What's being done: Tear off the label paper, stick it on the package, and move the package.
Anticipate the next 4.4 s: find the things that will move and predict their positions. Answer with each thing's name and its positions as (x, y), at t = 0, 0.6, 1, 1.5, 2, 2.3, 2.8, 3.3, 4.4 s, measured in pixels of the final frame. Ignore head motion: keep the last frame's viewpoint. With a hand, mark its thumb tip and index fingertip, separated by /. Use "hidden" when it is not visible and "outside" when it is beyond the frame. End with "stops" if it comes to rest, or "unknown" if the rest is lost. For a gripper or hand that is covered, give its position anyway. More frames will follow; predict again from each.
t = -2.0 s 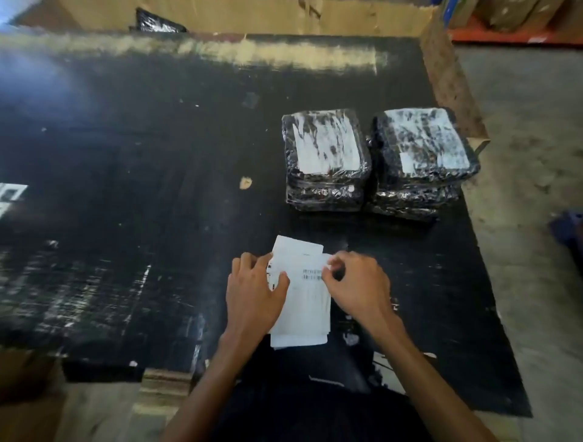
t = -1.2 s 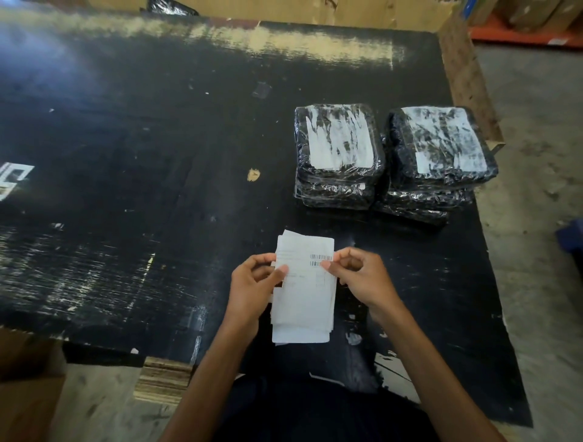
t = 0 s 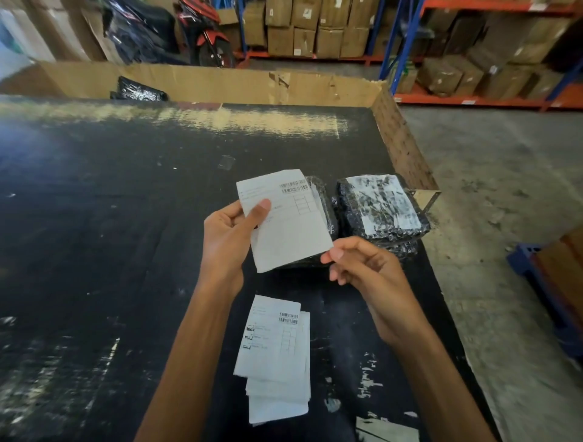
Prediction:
white shipping label: (285, 221) (297, 239) (309, 246) (347, 280) (342, 270) (339, 264) (320, 219) (297, 174) (311, 237)
white label backing paper: hidden hidden hidden hidden hidden hidden (308, 220) (352, 208) (335, 359)
left hand: (265, 203)/(268, 198) (282, 217)/(289, 215) (301, 226)/(299, 237) (314, 233)/(332, 210) (324, 220)/(325, 216) (323, 219)/(325, 210) (286, 202)/(299, 211) (262, 149)/(269, 166) (265, 206)/(271, 216)
right hand: (334, 253)/(328, 253) (337, 260)/(328, 256) (345, 246)/(333, 243) (360, 230)/(351, 230) (341, 228)/(340, 229) (338, 222)/(337, 226) (325, 232)/(325, 233) (404, 229)/(409, 232) (354, 303)/(354, 309)

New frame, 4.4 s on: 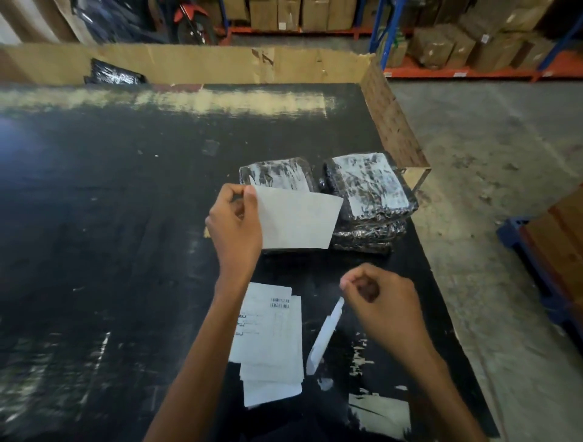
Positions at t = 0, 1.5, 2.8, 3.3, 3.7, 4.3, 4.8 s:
white shipping label: (296, 219) (278, 179) (271, 182) (273, 182) (252, 151) (184, 215) (185, 218)
black plastic-wrapped package: (278, 180) (278, 180) (278, 180) (270, 178) (242, 144) (176, 217) (178, 221)
left hand: (246, 188)/(253, 199) (259, 184)/(248, 170) (266, 185)/(259, 156) (263, 185)/(240, 177) (231, 142)/(224, 122) (178, 212)/(180, 207) (181, 221)/(166, 207)
right hand: (341, 283)/(341, 288) (284, 169)/(297, 162) (281, 176)/(280, 153) (288, 173)/(316, 161) (272, 146)/(307, 132) (214, 214)/(238, 190) (208, 224)/(210, 193)

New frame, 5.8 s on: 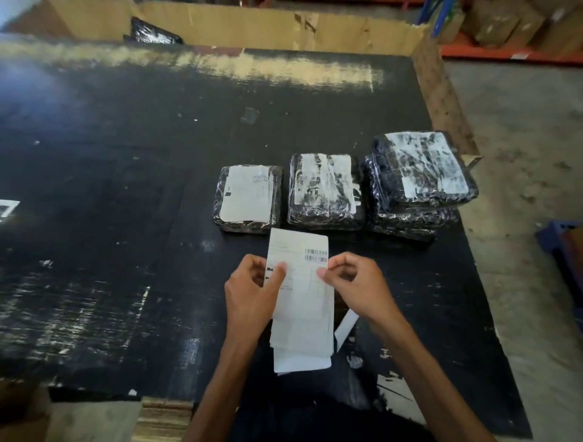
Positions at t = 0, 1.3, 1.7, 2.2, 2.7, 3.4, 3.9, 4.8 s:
white shipping label: (299, 275) (336, 148) (334, 106) (330, 111) (354, 146) (439, 135) (384, 127) (332, 166)
white label backing paper: hidden hidden hidden hidden hidden hidden (410, 152) (382, 312)
left hand: (281, 263)/(272, 270) (338, 138)/(335, 130) (336, 90)/(334, 82) (332, 93)/(330, 86) (357, 132)/(364, 142) (392, 129)/(409, 140) (351, 104)/(345, 123) (308, 134)/(322, 148)
right hand: (319, 271)/(325, 272) (379, 172)/(370, 170) (397, 148)/(389, 148) (389, 150)/(380, 154) (399, 124)/(385, 130) (408, 132)/(410, 138) (493, 142)/(469, 155) (383, 276)/(400, 266)

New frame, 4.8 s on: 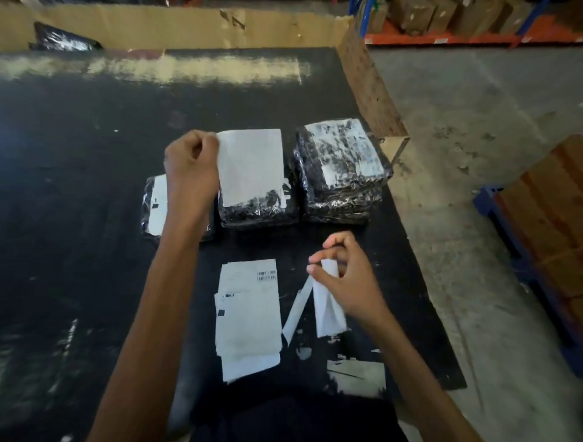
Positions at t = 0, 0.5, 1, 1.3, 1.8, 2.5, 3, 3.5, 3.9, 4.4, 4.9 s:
black plastic-wrapped package: (343, 157) (343, 157) (343, 157) (343, 157) (343, 157) (343, 157) (358, 123) (347, 95) (88, 68) (58, 197) (66, 203)
white shipping label: (251, 166) (254, 199) (318, 140) (351, 111) (358, 115) (343, 149) (342, 150) (332, 123) (134, 91) (81, 197) (83, 202)
left hand: (210, 137)/(227, 150) (226, 178)/(237, 193) (329, 222)/(317, 204) (311, 116)/(309, 122) (325, 115)/(324, 135) (318, 135)/(299, 138) (329, 142)/(301, 116) (313, 133)/(285, 117) (104, 100)/(93, 75) (53, 199)/(50, 187) (61, 204)/(38, 191)
right hand: (313, 268)/(326, 255) (314, 241)/(303, 247) (328, 131)/(321, 122) (358, 97)/(350, 88) (359, 100)/(369, 79) (357, 128)/(366, 107) (348, 136)/(364, 104) (362, 108)/(374, 88) (159, 76)/(192, 44) (101, 192)/(130, 165) (105, 194)/(105, 162)

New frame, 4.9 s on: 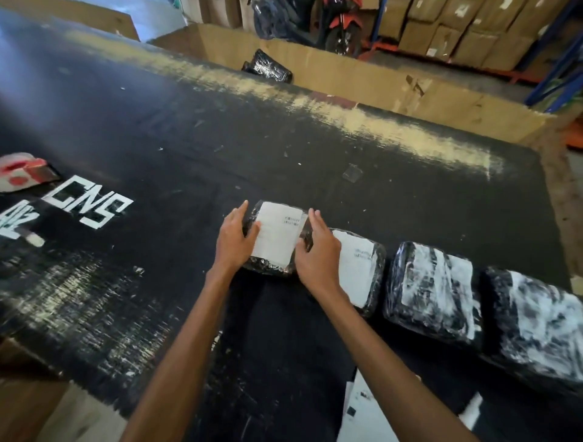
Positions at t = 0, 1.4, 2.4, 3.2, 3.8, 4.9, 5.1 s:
black plastic-wrapped package: (276, 238) (294, 255) stops
white shipping label: (277, 233) (293, 248) stops
white shipping label: (372, 410) (389, 416) (449, 337) (489, 325) (492, 336) (566, 400) (574, 406)
left hand: (257, 225)/(244, 204) (387, 417)/(361, 386) (445, 334)/(440, 317) (485, 317)/(477, 298) (487, 328)/(479, 306) (530, 392)/(521, 362) (544, 405)/(559, 397)
right hand: (303, 240)/(314, 211) (426, 413)/(422, 404) (508, 398)/(494, 389) (550, 409)/(545, 407) (554, 415)/(547, 416) outside/(582, 426) outside

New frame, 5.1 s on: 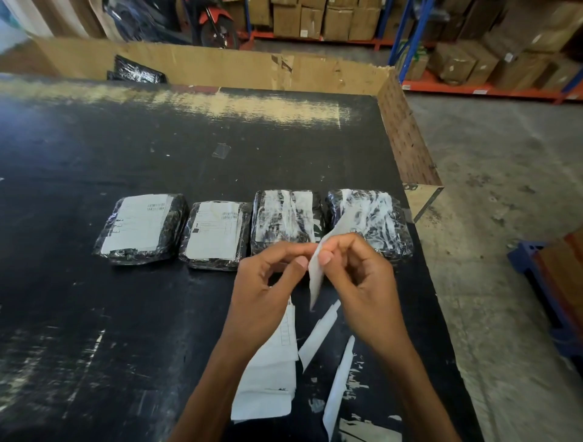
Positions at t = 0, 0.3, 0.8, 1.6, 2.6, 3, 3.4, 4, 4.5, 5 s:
white shipping label: (324, 251) (335, 242) (289, 221) (295, 201) (320, 244) (304, 209) (291, 185) (290, 213) (287, 217) (286, 219)
white label backing paper: hidden hidden (312, 241) (348, 295) (316, 360) stops
left hand: (304, 257)/(316, 248) (302, 253)/(313, 253) (265, 198)/(258, 212) (269, 161)/(278, 182) (317, 279)/(319, 277) (272, 210)/(272, 202) (266, 178)/(265, 185) (268, 209)/(256, 191) (274, 203)/(268, 184) (277, 213)/(251, 193)
right hand: (322, 252)/(319, 258) (317, 257)/(317, 263) (344, 263)/(333, 273) (390, 266)/(378, 284) (324, 235)/(328, 244) (319, 204)/(312, 191) (308, 177)/(306, 182) (303, 204)/(309, 198) (297, 201)/(300, 181) (292, 211)/(319, 188)

